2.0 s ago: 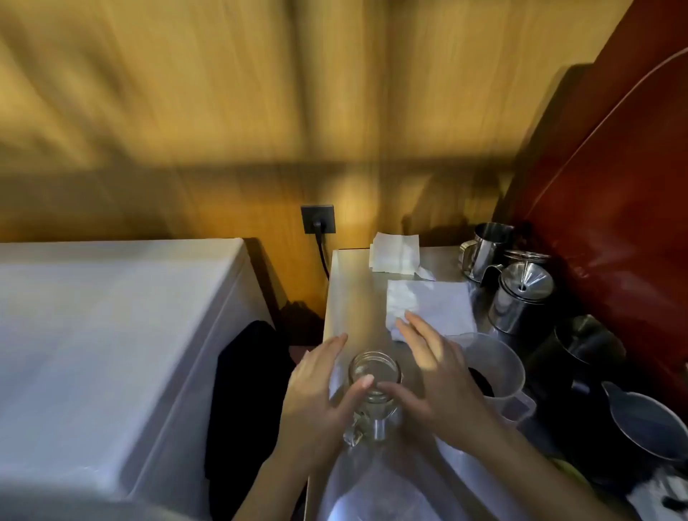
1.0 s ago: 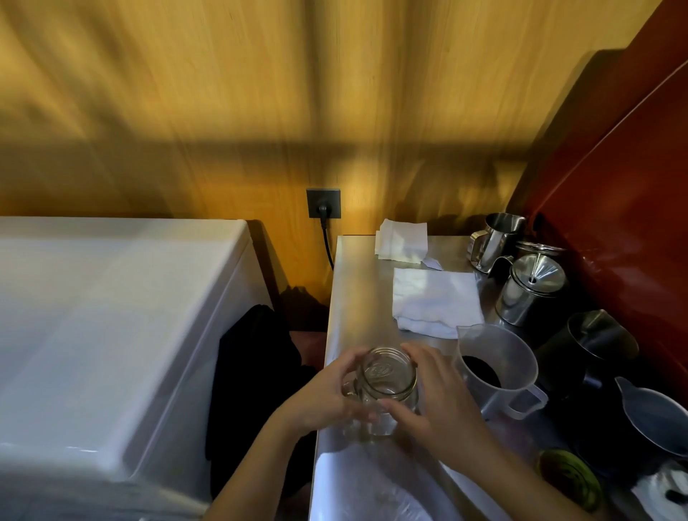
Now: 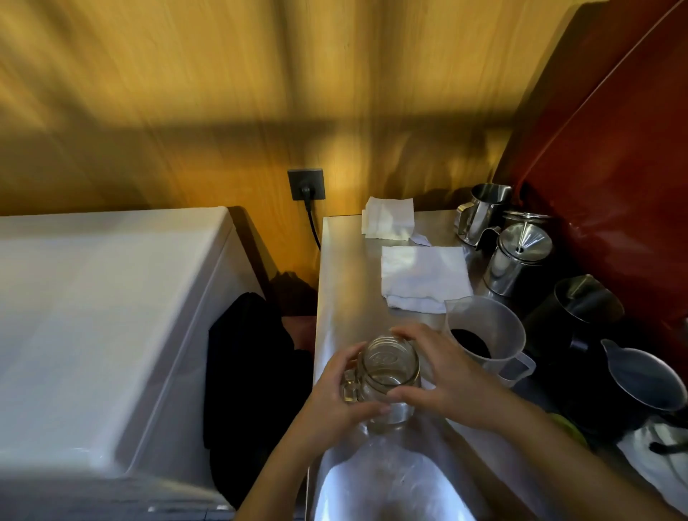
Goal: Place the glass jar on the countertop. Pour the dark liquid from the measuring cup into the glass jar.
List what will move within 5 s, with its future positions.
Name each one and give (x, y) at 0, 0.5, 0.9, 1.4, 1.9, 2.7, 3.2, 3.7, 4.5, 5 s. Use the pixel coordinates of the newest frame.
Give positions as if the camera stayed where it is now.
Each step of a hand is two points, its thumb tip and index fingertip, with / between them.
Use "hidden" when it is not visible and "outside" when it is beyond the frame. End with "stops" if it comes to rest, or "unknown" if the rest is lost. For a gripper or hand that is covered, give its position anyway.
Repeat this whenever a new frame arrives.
clear plastic measuring cup: (484, 338) (484, 338) (479, 344) (471, 347) (487, 345) (480, 314) (444, 323) (423, 325) (406, 325) (399, 323)
left hand: (388, 410)/(370, 350) (394, 416)/(368, 348) (389, 413)/(371, 351) (394, 412)/(367, 347) (397, 409)/(368, 347) (399, 409)/(367, 346) (403, 406)/(369, 344) stops
right hand: (386, 390)/(389, 328) (471, 360)/(524, 309) (489, 376)/(502, 375) (499, 342)/(500, 350) (525, 316)/(514, 322) (483, 272)/(482, 275) (432, 288)/(433, 281) (406, 298)/(411, 287) (388, 321)/(398, 303) (386, 324)/(396, 304)

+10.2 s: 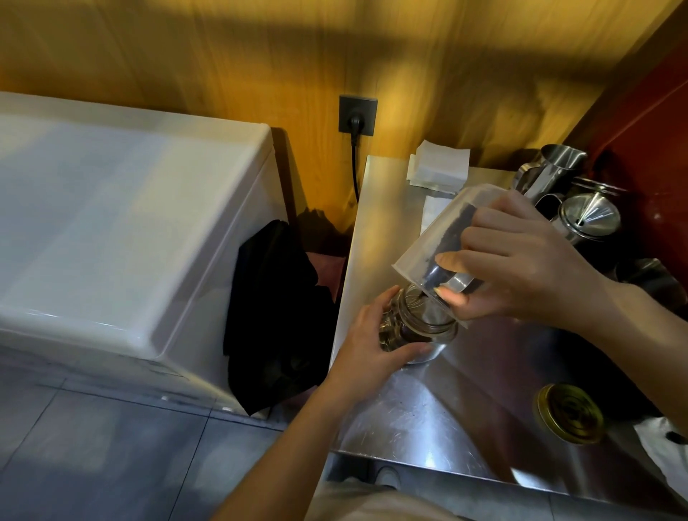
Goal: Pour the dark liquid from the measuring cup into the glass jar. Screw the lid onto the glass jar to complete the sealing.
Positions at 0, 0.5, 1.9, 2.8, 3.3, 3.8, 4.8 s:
glass jar with handle: (421, 324) (422, 324) (414, 334) (413, 336) (417, 329) (420, 324) (420, 323)
clear plastic measuring cup: (457, 249) (454, 249) (448, 259) (457, 263) (488, 253) (516, 268) (558, 293)
left hand: (432, 342)/(398, 282) (430, 343)/(398, 284) (429, 344)/(402, 291) (431, 348)/(402, 292) (425, 352)/(397, 290) (416, 357)/(394, 293) (429, 358)/(413, 296)
right hand: (436, 264)/(456, 258) (434, 265)/(454, 258) (434, 297)/(448, 281) (446, 307)/(460, 296) (469, 274)/(488, 262) (555, 257)/(561, 282) (551, 311)/(553, 309)

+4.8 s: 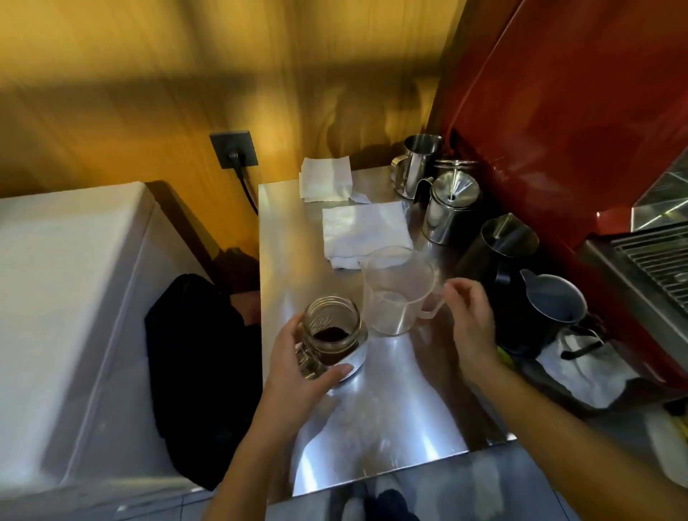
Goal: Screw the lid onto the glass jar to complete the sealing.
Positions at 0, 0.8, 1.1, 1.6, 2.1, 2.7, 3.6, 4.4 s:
glass jar with handle: (333, 338) (341, 338) (342, 339) (344, 341) (354, 356) (356, 359) (351, 365) (352, 369)
gold metal jar lid: (500, 360) (467, 366) (459, 350) (415, 293) (358, 332) (355, 333) (350, 337) (352, 340)
left hand: (352, 369)/(318, 316) (361, 369)/(326, 315) (361, 367)/(323, 314) (364, 370)/(329, 318) (362, 379)/(340, 320) (369, 376)/(340, 314) stops
right hand: (443, 286)/(443, 284) (457, 378)/(455, 339) (441, 359)/(450, 320) (393, 314)/(391, 256) (351, 350)/(320, 301) (366, 354)/(309, 314) (352, 364)/(311, 316) (345, 364)/(313, 316)

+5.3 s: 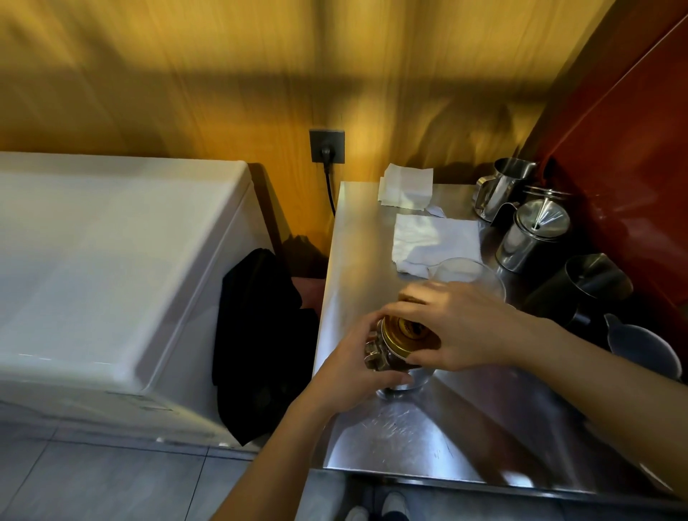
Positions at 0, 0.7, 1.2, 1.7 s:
left hand: (416, 378)/(397, 310) (408, 384)/(404, 319) (417, 379)/(395, 321) (419, 373)/(392, 324)
right hand: (400, 360)/(380, 303) (393, 358)/(386, 316) (378, 348)/(386, 311) (373, 338)/(392, 311)

